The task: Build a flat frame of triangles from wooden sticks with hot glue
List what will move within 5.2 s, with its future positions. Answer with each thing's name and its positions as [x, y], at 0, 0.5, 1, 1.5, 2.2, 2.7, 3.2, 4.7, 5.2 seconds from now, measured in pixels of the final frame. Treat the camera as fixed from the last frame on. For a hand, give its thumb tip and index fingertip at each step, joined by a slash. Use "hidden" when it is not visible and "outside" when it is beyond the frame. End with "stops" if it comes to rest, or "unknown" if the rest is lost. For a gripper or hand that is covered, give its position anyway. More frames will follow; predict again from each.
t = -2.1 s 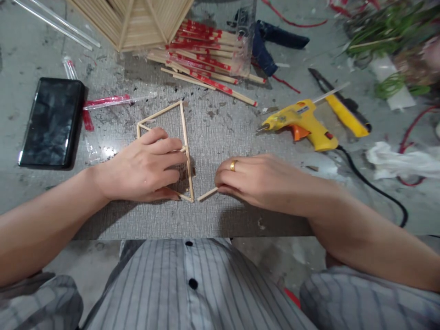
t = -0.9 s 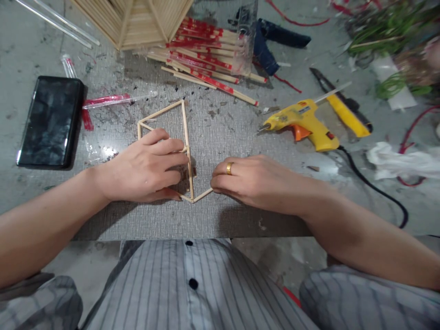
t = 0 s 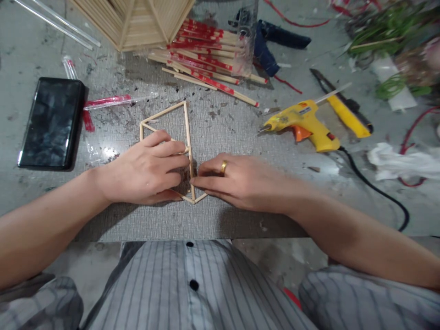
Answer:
short wooden stick: [206, 195] [205, 196] [215, 187] [214, 188] stops
left hand: [183, 192]/[169, 182] [183, 192]/[168, 183] [186, 195]/[178, 182] [191, 201]/[193, 192] [166, 154]/[167, 153] [142, 70]/[132, 80] [162, 72]/[149, 75] [138, 90]/[152, 75] unknown
right hand: [207, 186]/[189, 183] [205, 186]/[190, 184] [238, 175]/[233, 178] [237, 168]/[236, 178] [313, 117]/[316, 113] [246, 94]/[246, 97] [207, 77]/[200, 80] [193, 77]/[191, 76] [193, 84]/[187, 87]

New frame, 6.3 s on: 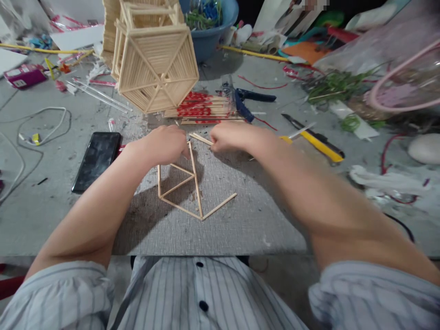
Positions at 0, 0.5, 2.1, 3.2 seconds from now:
bunch of short wooden sticks: [201, 138] [218, 143] [221, 145] [268, 97]
left hand: [170, 147]/[186, 154] [162, 152]/[171, 161] [163, 201]/[168, 210] [193, 195]/[179, 203]
right hand: [215, 149]/[215, 150] [234, 155]/[234, 157] [241, 157]/[243, 160] [268, 131]/[272, 131]

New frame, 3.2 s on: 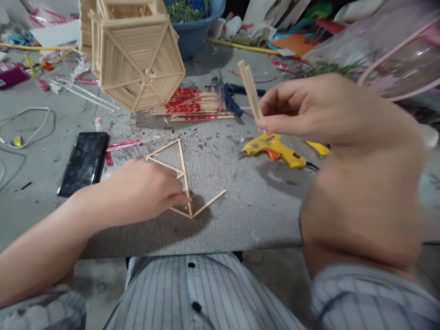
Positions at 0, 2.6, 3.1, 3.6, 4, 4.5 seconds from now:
bunch of short wooden sticks: [251, 93] [118, 89] [135, 104] [152, 119] hidden hidden
pile of red-wrapped chopsticks: [192, 104] [186, 98] [182, 102] [181, 98] [180, 100] [187, 98]
left hand: [180, 194]/[167, 203] [134, 103]/[139, 99] unknown
right hand: [252, 127]/[256, 127] [196, 100]/[197, 97] [193, 118]/[190, 108] [188, 107]/[186, 100] [188, 105]/[186, 99] [194, 101]/[193, 96]

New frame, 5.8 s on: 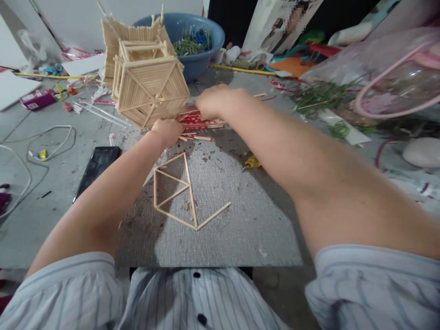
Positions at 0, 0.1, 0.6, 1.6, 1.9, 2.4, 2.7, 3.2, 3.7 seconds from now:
pair of wooden chopsticks: hidden hidden hidden [237, 119] [245, 113] [224, 120] [238, 104] [255, 125] [243, 123]
red and clear plastic chopstick wrapper: hidden hidden hidden [237, 119] [247, 113] [228, 122] [245, 108] [259, 136] [241, 131]
left hand: [173, 135]/[178, 133] [172, 135]/[178, 135] [169, 138]/[172, 139] [166, 141]/[169, 140] [165, 141]/[167, 141] [160, 144]/[162, 144] [158, 147]/[161, 142] [156, 150]/[161, 145] [167, 138]/[169, 132]

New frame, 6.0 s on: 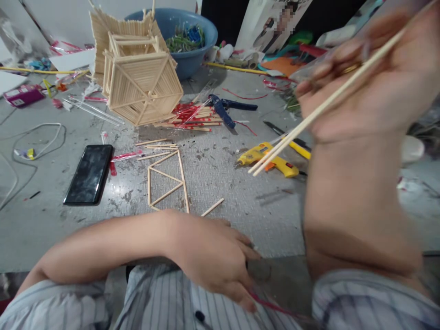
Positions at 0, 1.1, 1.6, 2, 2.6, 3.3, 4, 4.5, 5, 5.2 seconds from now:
pair of wooden chopsticks: hidden [204, 146] [223, 117] [160, 70] [162, 68] [163, 68] [211, 90] [196, 91] [186, 81] [174, 81]
red and clear plastic chopstick wrapper: [269, 306] [244, 296] [244, 296] [244, 296] [244, 296] [244, 296] [244, 296] [258, 296] [293, 302] hidden
short wooden stick: hidden hidden hidden hidden hidden hidden [201, 137] [187, 121] [185, 118] [183, 119]
left hand: [248, 309]/[241, 292] [211, 143]/[216, 145] [196, 146]/[195, 152] [157, 102]/[159, 104] [163, 103]/[165, 104] [162, 100]/[163, 100] [190, 133]/[190, 137] [187, 124]/[188, 124] [186, 120]/[187, 115] [187, 117]/[185, 111]

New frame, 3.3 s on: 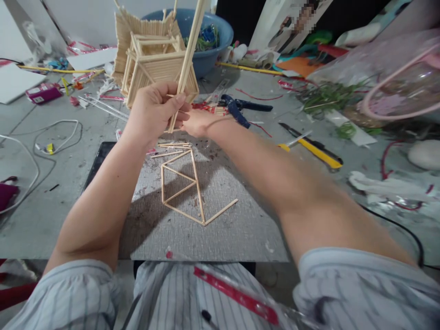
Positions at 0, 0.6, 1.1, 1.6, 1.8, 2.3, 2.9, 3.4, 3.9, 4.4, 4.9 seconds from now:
pair of wooden chopsticks: [187, 64] [233, 87] [218, 88] [209, 78] [197, 77] [196, 85] [199, 87] [190, 75] [251, 103] [206, 95] [206, 95]
red and clear plastic chopstick wrapper: [234, 294] [234, 294] [279, 298] [313, 311] hidden hidden hidden hidden hidden hidden hidden
short wooden stick: hidden [217, 136] [206, 119] [204, 115] [202, 116] [206, 120] [209, 125] [218, 111] [223, 153] [214, 130] [214, 132]
left hand: [182, 97]/[184, 97] [207, 131]/[208, 135] [205, 122]/[207, 121] [205, 118]/[207, 113] [206, 115]/[204, 108] [209, 117]/[211, 111] [214, 125]/[214, 123] [202, 117]/[203, 116] [219, 155]/[226, 155] [222, 130]/[221, 128] [221, 129]/[222, 129]
right hand: [182, 130]/[177, 131] [233, 135]/[227, 139] [244, 275]/[261, 260] [303, 285]/[301, 305] [273, 254]/[301, 274] [200, 153]/[213, 156] [205, 156]/[213, 160] [225, 134]/[227, 147] [227, 145]/[257, 160] [211, 162]/[209, 127] [205, 164]/[205, 125]

